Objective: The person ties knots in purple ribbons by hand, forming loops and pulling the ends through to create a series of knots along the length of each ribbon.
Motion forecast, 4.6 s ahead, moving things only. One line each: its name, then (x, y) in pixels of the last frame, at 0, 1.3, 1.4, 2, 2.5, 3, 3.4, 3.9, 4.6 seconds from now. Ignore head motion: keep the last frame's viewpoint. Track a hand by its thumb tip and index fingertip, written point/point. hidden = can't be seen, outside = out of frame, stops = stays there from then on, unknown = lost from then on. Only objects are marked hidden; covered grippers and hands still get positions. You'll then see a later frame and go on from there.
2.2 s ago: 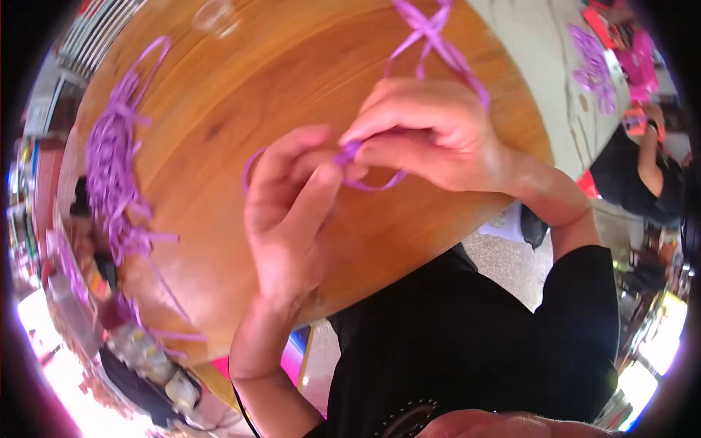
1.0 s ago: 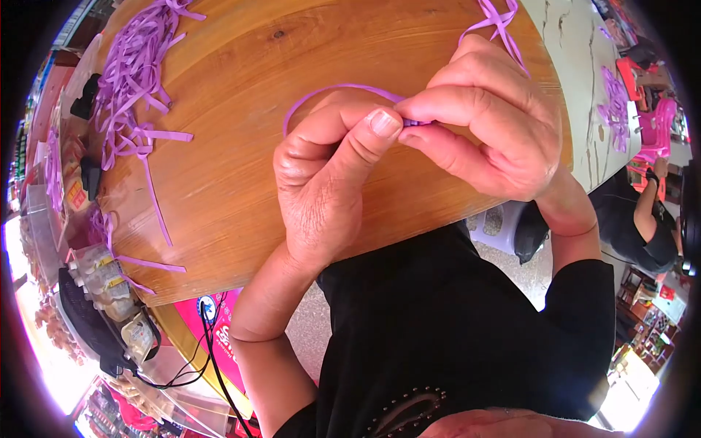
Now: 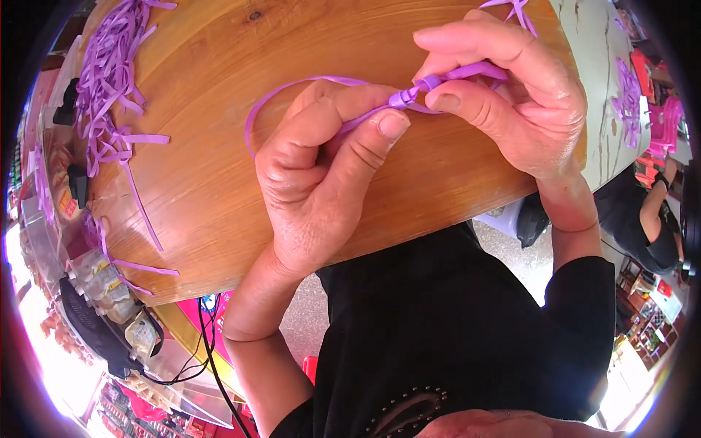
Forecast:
purple ribbon loop with clasp: (394, 100) (397, 102) (396, 102) (401, 110) (406, 116) (414, 124) (418, 134) (419, 130) (411, 127)
left hand: (394, 122)/(393, 100) (384, 122)/(387, 101) (384, 123)/(388, 101) (389, 128)/(392, 107) (389, 136)/(389, 116) (401, 137)/(410, 120) (403, 145)/(409, 128) (401, 143)/(407, 128) (391, 149)/(398, 124)
right hand: (442, 101)/(427, 53) (454, 104)/(440, 74) (455, 105)/(441, 75) (434, 110)/(424, 78) (430, 119)/(425, 90) (425, 127)/(418, 103) (431, 151)/(425, 115) (434, 127)/(427, 112) (428, 132)/(419, 106)

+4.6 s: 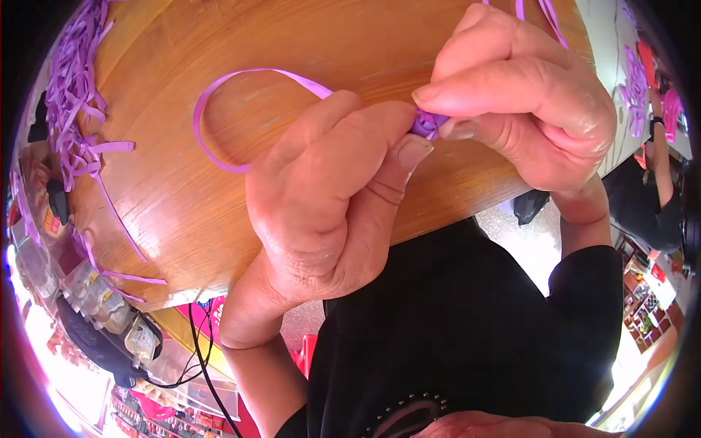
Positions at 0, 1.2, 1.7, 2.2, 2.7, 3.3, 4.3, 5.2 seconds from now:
purple ribbon loop with clasp: (425, 123) (412, 94) (421, 100) (432, 111) (436, 127) (419, 116) (416, 111) (405, 99)
left hand: (395, 146)/(405, 115) (400, 108)/(413, 92) (407, 118)/(415, 100) (417, 125)/(425, 113) (428, 140)/(435, 125) (412, 134)/(416, 119) (399, 131)/(408, 105) (411, 119)/(399, 76)
right hand: (449, 132)/(442, 100) (447, 104)/(433, 74) (463, 107)/(448, 65) (453, 130)/(451, 87) (448, 154)/(456, 116) (434, 133)/(426, 96) (463, 109)/(453, 76) (455, 109)/(431, 94)

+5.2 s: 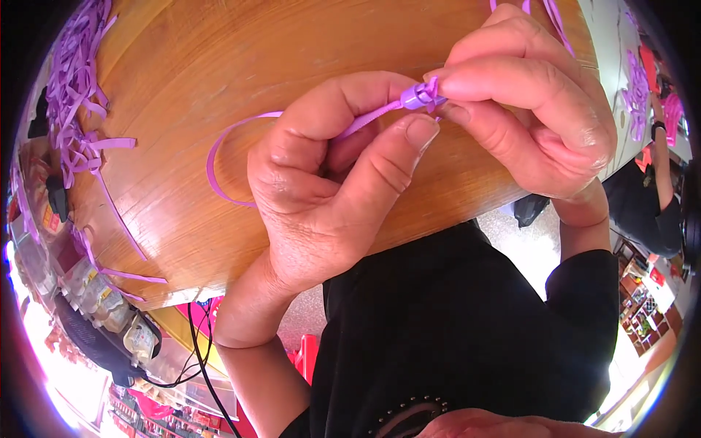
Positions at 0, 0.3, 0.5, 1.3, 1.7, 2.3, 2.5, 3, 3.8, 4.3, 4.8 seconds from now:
purple ribbon loop with clasp: (414, 99) (408, 89) (404, 89) (415, 95) (418, 96) (384, 75) (284, 121) (253, 116) (335, 129) (334, 133) (326, 136)
left hand: (420, 119)/(409, 76) (403, 121)/(408, 87) (408, 111)/(412, 82) (413, 124)/(417, 88) (415, 125)/(418, 85) (401, 92)/(407, 65) (239, 60)/(265, 33) (177, 24)/(176, 24) outside/(288, 6) outside/(293, 1) outside/(292, 13)
right hand: (462, 110)/(440, 95) (503, 118)/(488, 103) (448, 120)/(424, 100) (466, 127)/(442, 91) (452, 118)/(439, 85) (416, 104)/(370, 33) (449, 52)/(426, 0) (65, 175)/(63, 170) (71, 138)/(68, 137) (74, 106)/(73, 103) (63, 82)/(63, 76)

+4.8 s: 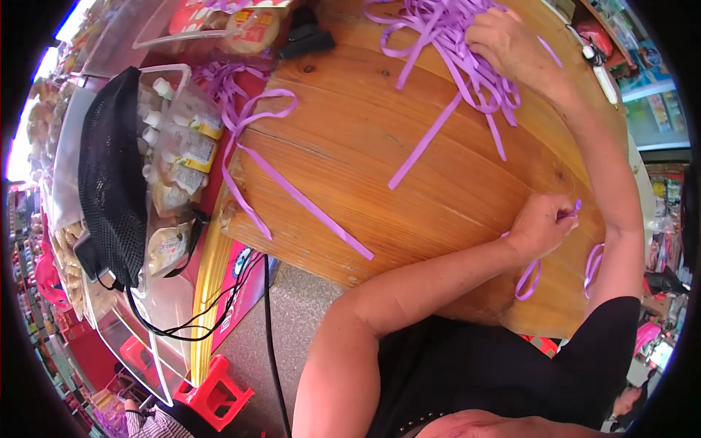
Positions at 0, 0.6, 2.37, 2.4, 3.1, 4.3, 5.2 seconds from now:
purple ribbon loop with clasp: (535, 265) (540, 188) (564, 234) (564, 234) (554, 225) (554, 219) (549, 222)
left hand: (572, 218)/(565, 220) (550, 133)/(555, 141) (566, 215)/(562, 219) (565, 216)/(561, 221) (562, 202)/(561, 203) (562, 200)/(561, 191) (561, 202)/(561, 193)
right hand: (471, 41)/(473, 37) (563, 127)/(553, 101) (580, 235)/(586, 211) (581, 237)/(587, 212) (572, 220)/(578, 203) (576, 212)/(580, 193) (570, 210)/(576, 201)

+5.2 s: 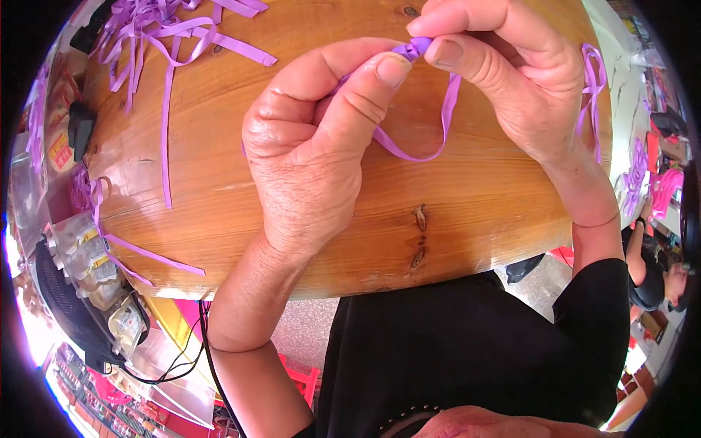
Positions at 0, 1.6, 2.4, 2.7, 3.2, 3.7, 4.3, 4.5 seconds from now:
purple ribbon loop with clasp: (383, 115) (447, 108) (438, 92) (430, 84) (429, 95) (428, 99) (439, 114) (432, 117)
left hand: (386, 59)/(388, 41) (414, 128)/(413, 92) (424, 114)/(422, 83) (420, 107)/(413, 75) (412, 117)/(402, 69) (410, 119)/(404, 81) (429, 132)/(434, 112) (425, 139)/(428, 118)
right hand: (437, 61)/(429, 34) (467, 118)/(461, 87) (453, 107)/(447, 80) (462, 88)/(457, 48) (460, 98)/(445, 70) (463, 106)/(453, 75) (465, 132)/(462, 109) (468, 139)/(459, 102)

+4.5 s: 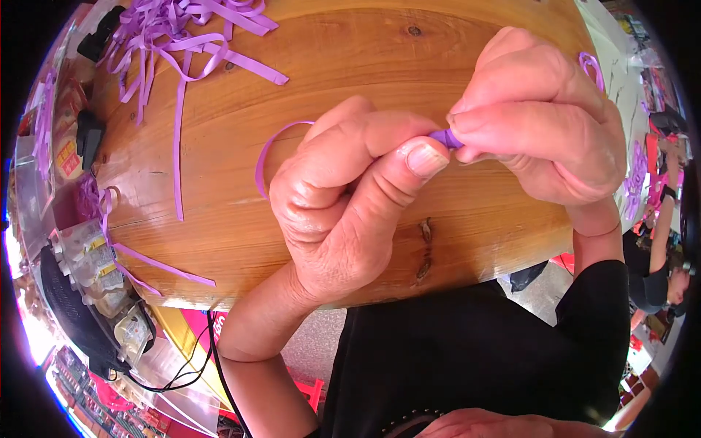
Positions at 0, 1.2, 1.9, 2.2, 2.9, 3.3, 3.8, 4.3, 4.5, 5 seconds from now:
purple ribbon loop with clasp: (442, 138) (468, 152) (455, 121) (455, 127) (450, 141) (441, 140) (397, 113) (608, 113) (598, 102) (598, 102)
left hand: (435, 159)/(438, 139) (459, 180)/(450, 156) (459, 157)/(451, 124) (462, 172)/(453, 122) (429, 152)/(425, 124) (404, 152)/(432, 145) (442, 157)/(334, 17) (378, 108)/(392, 79) (378, 106)/(386, 87) (422, 125)/(429, 113)
right hand: (475, 158)/(467, 126) (520, 192)/(523, 161) (501, 141)/(488, 98) (498, 126)/(484, 56) (489, 157)/(481, 117) (461, 150)/(468, 137) (500, 90)/(495, 78) (641, 82)/(629, 72) (609, 66)/(614, 57) outside

